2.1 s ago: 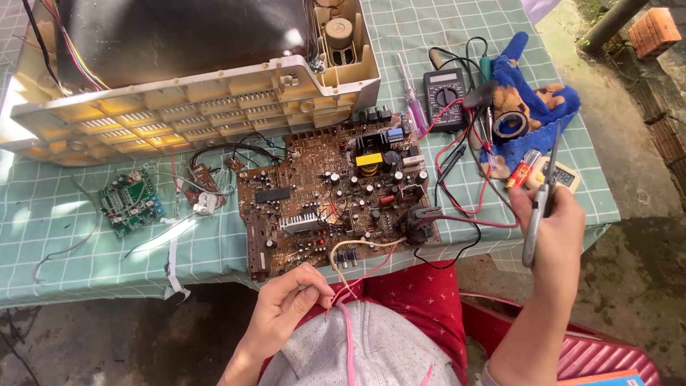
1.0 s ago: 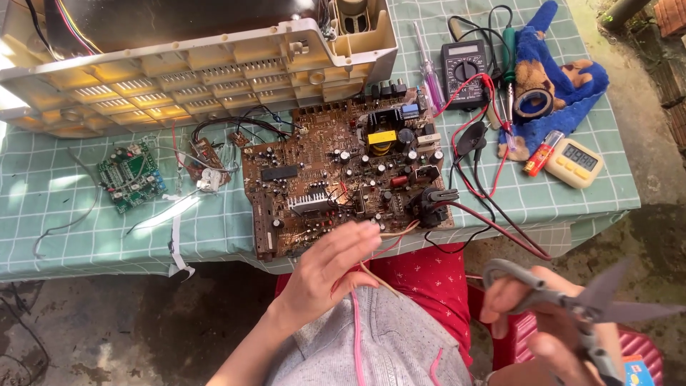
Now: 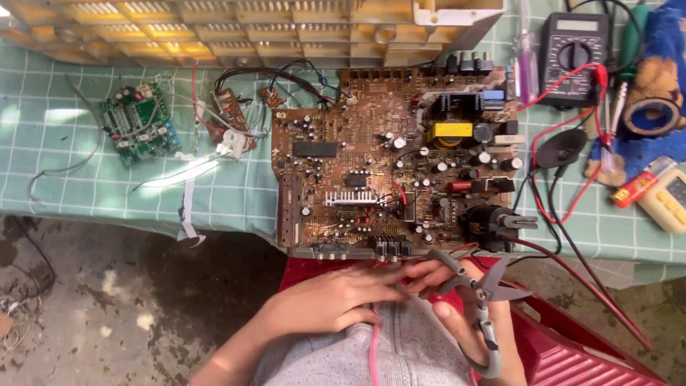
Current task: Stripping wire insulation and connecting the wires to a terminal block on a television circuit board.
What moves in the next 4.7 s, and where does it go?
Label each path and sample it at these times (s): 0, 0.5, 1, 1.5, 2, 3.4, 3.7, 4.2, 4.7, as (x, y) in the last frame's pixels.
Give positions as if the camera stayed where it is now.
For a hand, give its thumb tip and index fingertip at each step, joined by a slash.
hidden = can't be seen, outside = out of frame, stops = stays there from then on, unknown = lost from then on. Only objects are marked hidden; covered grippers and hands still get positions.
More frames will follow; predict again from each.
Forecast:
grey-handled scissors: (479, 295) (471, 294) (472, 296) (471, 298) (470, 299) (445, 294) (446, 296) (444, 296) (451, 298)
large brown television circuit board: (399, 166) (399, 166) (418, 162) stops
left hand: (383, 320)/(406, 300) (363, 264)/(348, 231) (364, 258)/(337, 223) (361, 256)/(337, 231) (360, 256)/(350, 236) (325, 251)/(314, 221) (322, 248)/(311, 219) (324, 248)/(311, 218) (379, 232)/(361, 198)
right hand: (438, 300)/(422, 289) (430, 298)/(425, 284) (430, 294)/(423, 285) (428, 293)/(423, 283) (423, 292)/(420, 285) (409, 299)/(408, 282) (412, 301)/(410, 283) (408, 296)/(412, 285) (413, 307)/(409, 291)

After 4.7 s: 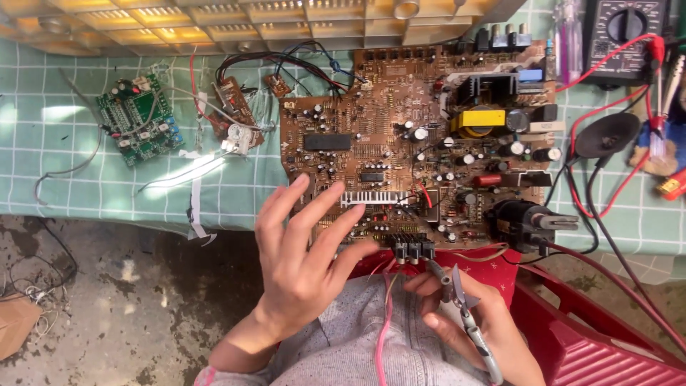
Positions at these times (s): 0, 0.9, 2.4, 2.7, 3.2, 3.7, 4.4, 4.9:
grey-handled scissors: (462, 303) (511, 320) (469, 298) (462, 297) (456, 292) stops
thin black wire: hidden (421, 263) (455, 257) (453, 255) (443, 250) (439, 249) stops
left hand: (380, 243)/(358, 208) (418, 272)/(420, 271) (452, 256)/(454, 248) (448, 253)/(449, 252) (442, 250)/(441, 244) (440, 249)/(439, 244) (438, 249)/(438, 244) (435, 249)/(434, 246)
right hand: (422, 315)/(417, 296) (483, 334)/(457, 310) (447, 304)/(432, 284) (442, 307)/(431, 294) (437, 301)/(438, 300) (446, 310)/(429, 302) (452, 311)/(431, 304) (446, 311)/(436, 308)

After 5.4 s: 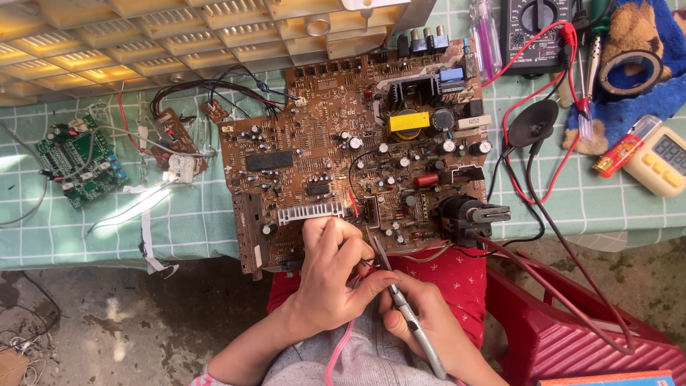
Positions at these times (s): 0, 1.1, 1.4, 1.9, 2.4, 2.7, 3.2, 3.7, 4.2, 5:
grey-handled scissors: (398, 297) (395, 300) (407, 291) (414, 294) (411, 293) (405, 296) (402, 297) (398, 299) (402, 299) (396, 302)
thin black wire: (367, 262) (363, 264) (354, 257) (363, 256) (369, 247) (366, 246) (363, 244) (361, 244) (361, 244) (361, 257)
left hand: (391, 278)/(364, 265) (389, 274)/(346, 279) (392, 261)/(341, 285) (356, 259)/(378, 261) (374, 256)/(361, 248) (365, 248)/(368, 239) (357, 242)/(365, 244) (352, 240)/(361, 244) (355, 241)/(361, 244) (395, 282)/(361, 262)
right hand: (389, 318)/(379, 308) (390, 319)/(382, 314) (406, 304)/(386, 312) (412, 316)/(393, 312) (408, 316)/(392, 312) (399, 318)/(388, 312) (390, 318)/(389, 315) (388, 326)/(397, 322) (387, 324)/(405, 322) (393, 323)/(397, 339)

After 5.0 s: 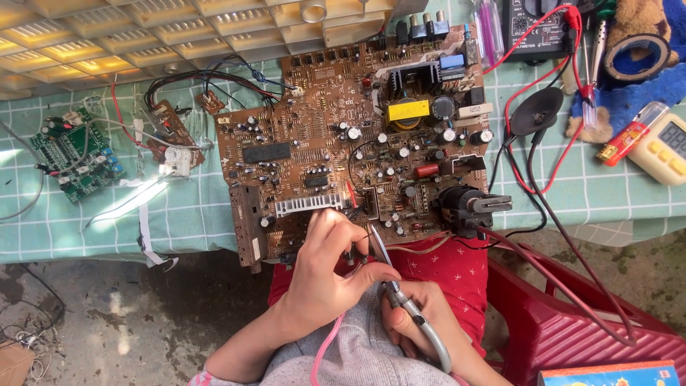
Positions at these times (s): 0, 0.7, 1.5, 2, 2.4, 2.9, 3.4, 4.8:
grey-handled scissors: (397, 294) (395, 301) (413, 288) (414, 297) (437, 309) (433, 309) (418, 300) (435, 309)
thin black wire: (360, 249) (359, 246) (354, 248) (361, 247) (376, 247) (380, 259) (386, 262) (399, 246)
left hand: (395, 273)/(361, 254) (396, 258)/(350, 268) (393, 260)/(340, 265) (359, 254)/(382, 237) (370, 250)/(374, 243) (378, 258)/(385, 256) (377, 260)/(391, 255) (373, 247)/(391, 243)
right hand: (394, 315)/(397, 331) (390, 322)/(392, 335) (409, 301)/(398, 328) (410, 322)/(404, 334) (434, 336)/(428, 329) (422, 339)/(421, 319) (387, 339)/(430, 304) (419, 350)/(422, 318)

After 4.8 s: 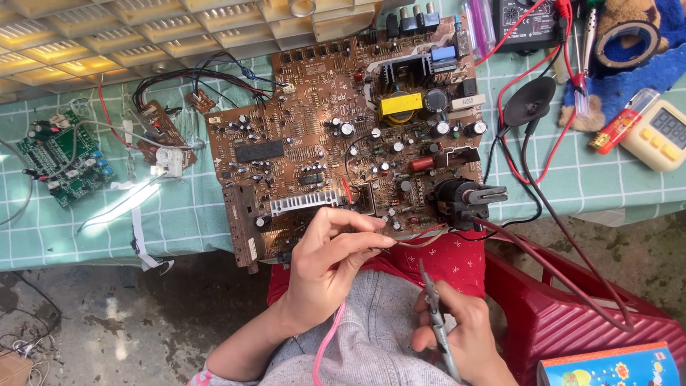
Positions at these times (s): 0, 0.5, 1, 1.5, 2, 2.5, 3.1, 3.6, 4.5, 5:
grey-handled scissors: (433, 303) (418, 297) (419, 293) (415, 290) (414, 290) (415, 284) (416, 280) (411, 298) stops
thin black wire: (394, 242) (386, 240) (388, 242) (388, 241) (386, 245) (388, 246) (385, 249) stops
left hand: (368, 244)/(386, 240) (374, 245)/(370, 233) (375, 244)/(360, 232) (382, 246)/(364, 227) (385, 252)/(379, 241) (385, 251)/(383, 249) (381, 253)/(380, 249) (382, 251)/(381, 246) (382, 252)/(377, 247) (392, 269)/(382, 246)
right hand: (418, 345)/(420, 313) (396, 334)/(407, 311) (398, 324)/(412, 307) (386, 313)/(418, 307) (382, 315)/(425, 309) (383, 308)/(436, 302) (384, 308)/(434, 283) (394, 331)/(422, 325) (413, 339)/(423, 334) (382, 324)/(421, 307)

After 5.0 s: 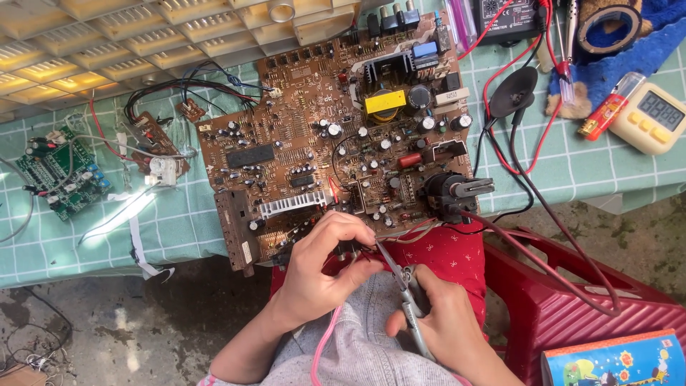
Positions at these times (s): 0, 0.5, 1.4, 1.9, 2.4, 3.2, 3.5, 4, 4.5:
grey-handled scissors: (406, 292) (396, 290) (395, 290) (395, 289) (405, 288) (401, 292) (402, 292) (393, 295) (389, 295)
thin black wire: (371, 247) (358, 251) (352, 248) (353, 248) (357, 244) (362, 245) (364, 247) (351, 254) (343, 251)
left hand: (380, 264)/(370, 243) (390, 271)/(357, 250) (389, 262)/(347, 256) (390, 262)/(341, 256) (391, 278)/(355, 242) (356, 246)/(355, 250) (358, 248)/(359, 249) (387, 280)/(337, 272) (379, 264)/(319, 264)
right hand: (379, 321)/(418, 302) (394, 334)/(404, 319) (392, 329)/(404, 318) (400, 329)/(407, 318) (415, 326)/(405, 320) (390, 330)/(410, 322) (389, 330)/(412, 321) (385, 333)/(407, 323) (378, 328)/(400, 322)

